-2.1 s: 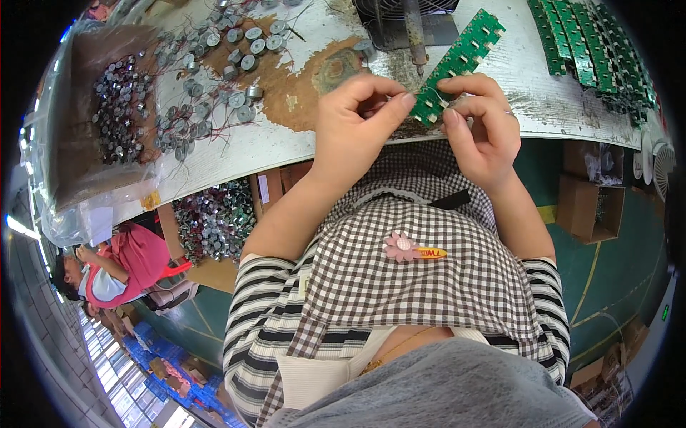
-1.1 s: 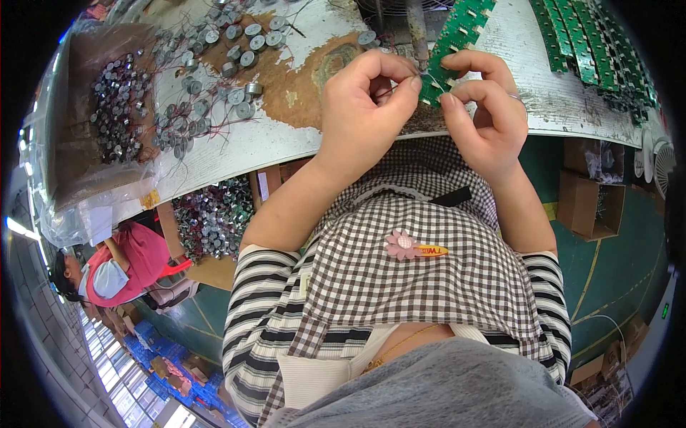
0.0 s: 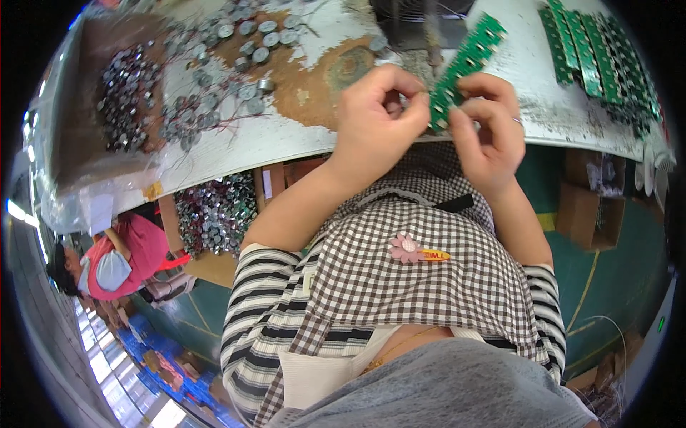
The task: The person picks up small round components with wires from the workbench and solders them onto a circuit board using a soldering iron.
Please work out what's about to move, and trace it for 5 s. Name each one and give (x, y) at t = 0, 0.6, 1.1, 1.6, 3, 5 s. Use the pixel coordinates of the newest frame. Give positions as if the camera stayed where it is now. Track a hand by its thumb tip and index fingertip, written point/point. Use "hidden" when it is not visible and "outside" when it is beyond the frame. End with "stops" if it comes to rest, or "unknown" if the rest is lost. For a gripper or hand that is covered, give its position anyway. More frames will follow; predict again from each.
green circuit board strip: (464, 66) (454, 88) (456, 88) (451, 84) (455, 69) (444, 101)
round silver wired component: (378, 45) (378, 45) (378, 45) (378, 45) (378, 45) (388, 59)
round silver wired component: (392, 108) (365, 59) (365, 59) (365, 59) (365, 59) (374, 82)
round silver wired component: hidden hidden hidden (380, 155) (395, 95) (346, 71)
left hand: (423, 99)/(416, 95) (236, 25)/(232, 25) (243, 17)/(240, 15) (364, 117)/(369, 120) (425, 92)/(422, 90) outside
right hand: (454, 111)/(463, 111) (472, 100)/(471, 103) (471, 100)/(472, 103) (462, 110)/(466, 112) (451, 110)/(460, 109) (469, 96)/(470, 99)

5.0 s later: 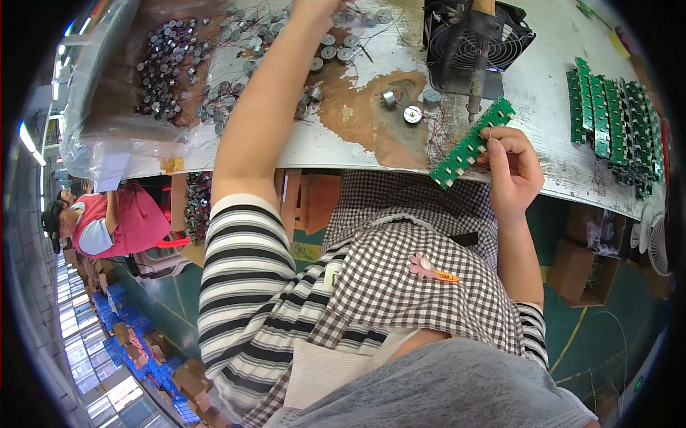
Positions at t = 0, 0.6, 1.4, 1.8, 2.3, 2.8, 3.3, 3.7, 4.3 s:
green circuit board strip: (472, 143) (470, 138) (478, 130) (474, 135) (475, 137) (475, 130) (478, 153) (463, 145) (463, 146)
round silver wired component: hidden (410, 175) hidden hidden hidden hidden hidden (404, 94) (404, 94)
thin solder wire: (490, 134) (480, 138) (475, 138) (472, 143) (475, 143) (473, 133) (483, 131) (491, 129) (491, 131)
left hand: outside (415, 122)/(421, 119) (458, 126)/(451, 129) (456, 130)/(450, 133) (458, 130)/(453, 132) (462, 133)/(456, 133) (463, 145)/(461, 139) (313, 9)/(307, 7) outside/(296, 1)
right hand: (494, 143)/(494, 145) (487, 150)/(489, 150) (479, 149)/(486, 147) (476, 153)/(482, 150) (478, 152)/(485, 151) (476, 143)/(482, 141) (501, 142)/(505, 142) (496, 139)/(495, 139) (495, 140)/(495, 141)

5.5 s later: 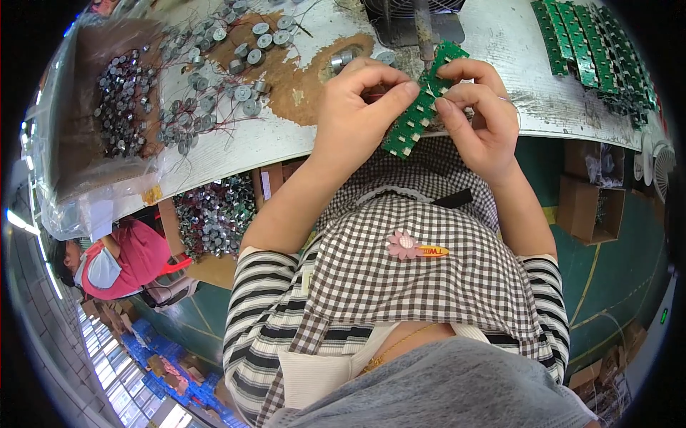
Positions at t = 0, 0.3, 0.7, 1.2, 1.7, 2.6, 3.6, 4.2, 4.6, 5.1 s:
green circuit board strip: (426, 98) (429, 101) (431, 97) (431, 105) (430, 106) (435, 117) (418, 114) stops
round silver wired component: hidden hidden hidden hidden hidden hidden (342, 143) (388, 102) hidden hidden
thin solder wire: (432, 92) (435, 89) (438, 86) (438, 94) (435, 91) hidden (453, 91) (438, 91) (437, 85) (436, 84)
left hand: (411, 87)/(406, 85) (418, 81)/(416, 86) (420, 75)/(419, 78) (421, 86)/(417, 92) (421, 87)/(416, 91) (420, 89)/(414, 87) (360, 81)/(362, 84) (417, 92)/(412, 89) (417, 89)/(414, 87) (416, 87)/(419, 88)
right hand: (441, 103)/(450, 100) (444, 101)/(452, 98) (444, 96)/(451, 91) (445, 104)/(452, 99) (443, 98)/(450, 96) (463, 87)/(468, 86) (458, 94)/(463, 92) (448, 103)/(453, 97) (447, 97)/(450, 93) (446, 97)/(450, 91)

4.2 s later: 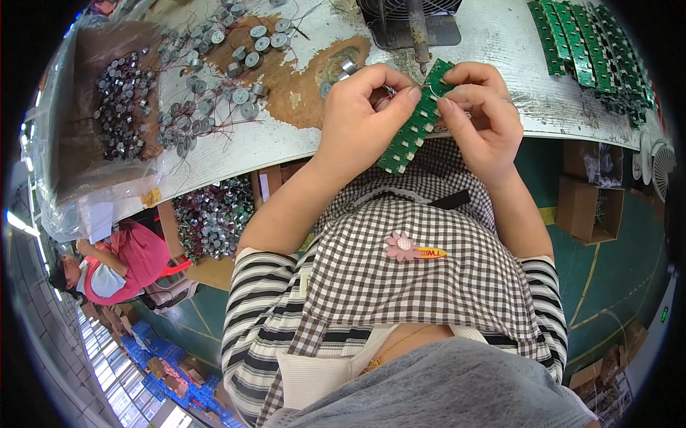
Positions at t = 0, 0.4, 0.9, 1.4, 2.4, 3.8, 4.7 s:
green circuit board strip: (418, 118) (419, 116) (418, 117) (418, 116) (418, 128) (404, 130) (412, 131)
round silver wired component: (384, 104) hidden hidden hidden hidden (344, 58) (344, 58)
left hand: (413, 94)/(408, 90) (413, 91)/(409, 89) (411, 89)/(414, 90) (413, 88)/(413, 89) (416, 93)/(410, 96) (359, 100)/(357, 96) (417, 90)/(412, 87)

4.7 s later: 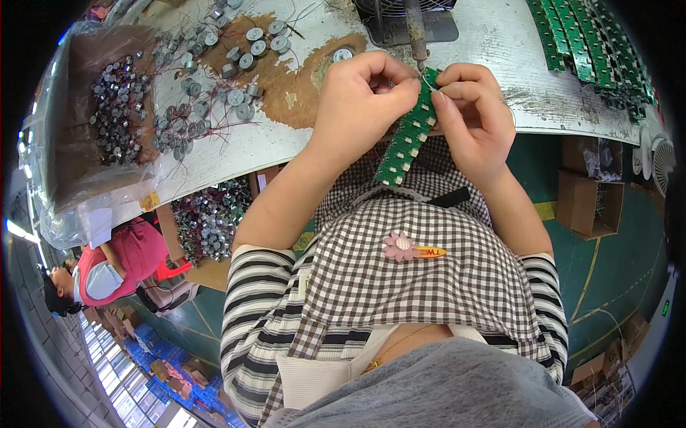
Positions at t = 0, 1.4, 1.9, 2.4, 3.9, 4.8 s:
green circuit board strip: (411, 129) (407, 133) (420, 128) (356, 116) (313, 88) (330, 114)
left hand: (415, 88)/(410, 85) (416, 85)/(408, 86) (362, 103)/(368, 69) (287, 90)/(300, 80) (309, 102)/(326, 97) (331, 147)/(336, 140)
right hand: (436, 96)/(443, 93) (434, 94)/(444, 93) (449, 91)/(455, 90) (434, 125)/(430, 107) (335, 81)/(343, 70) (353, 115)/(352, 104)

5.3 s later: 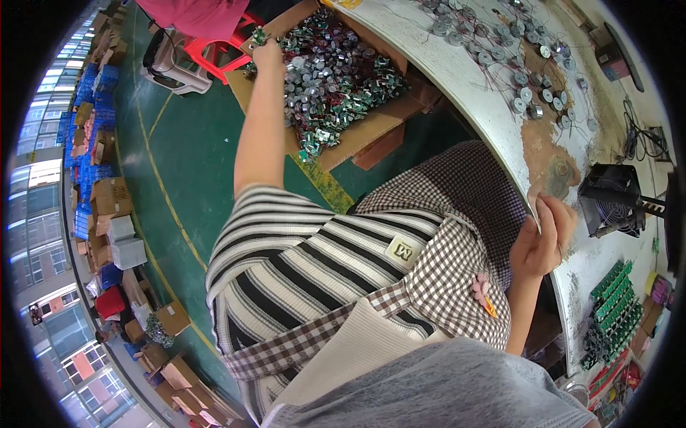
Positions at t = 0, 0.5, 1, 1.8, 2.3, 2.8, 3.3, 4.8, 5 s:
green circuit board strip: hidden hidden hidden (559, 242) (554, 242) (592, 253) (595, 247) stops
left hand: (275, 38)/(282, 39) (522, 222)/(525, 214) (530, 238)/(523, 240) (544, 253)/(535, 250) (559, 133)/(553, 123) (562, 44)/(557, 37) (559, 228)/(557, 226) (566, 231)/(565, 226) (568, 230)/(567, 225)
right hand: (532, 211)/(541, 199) (519, 224)/(543, 202) (610, 358)/(610, 362) (530, 280)/(539, 285) (545, 275)/(541, 276) (565, 266)/(565, 269) (568, 257)/(569, 262) stops

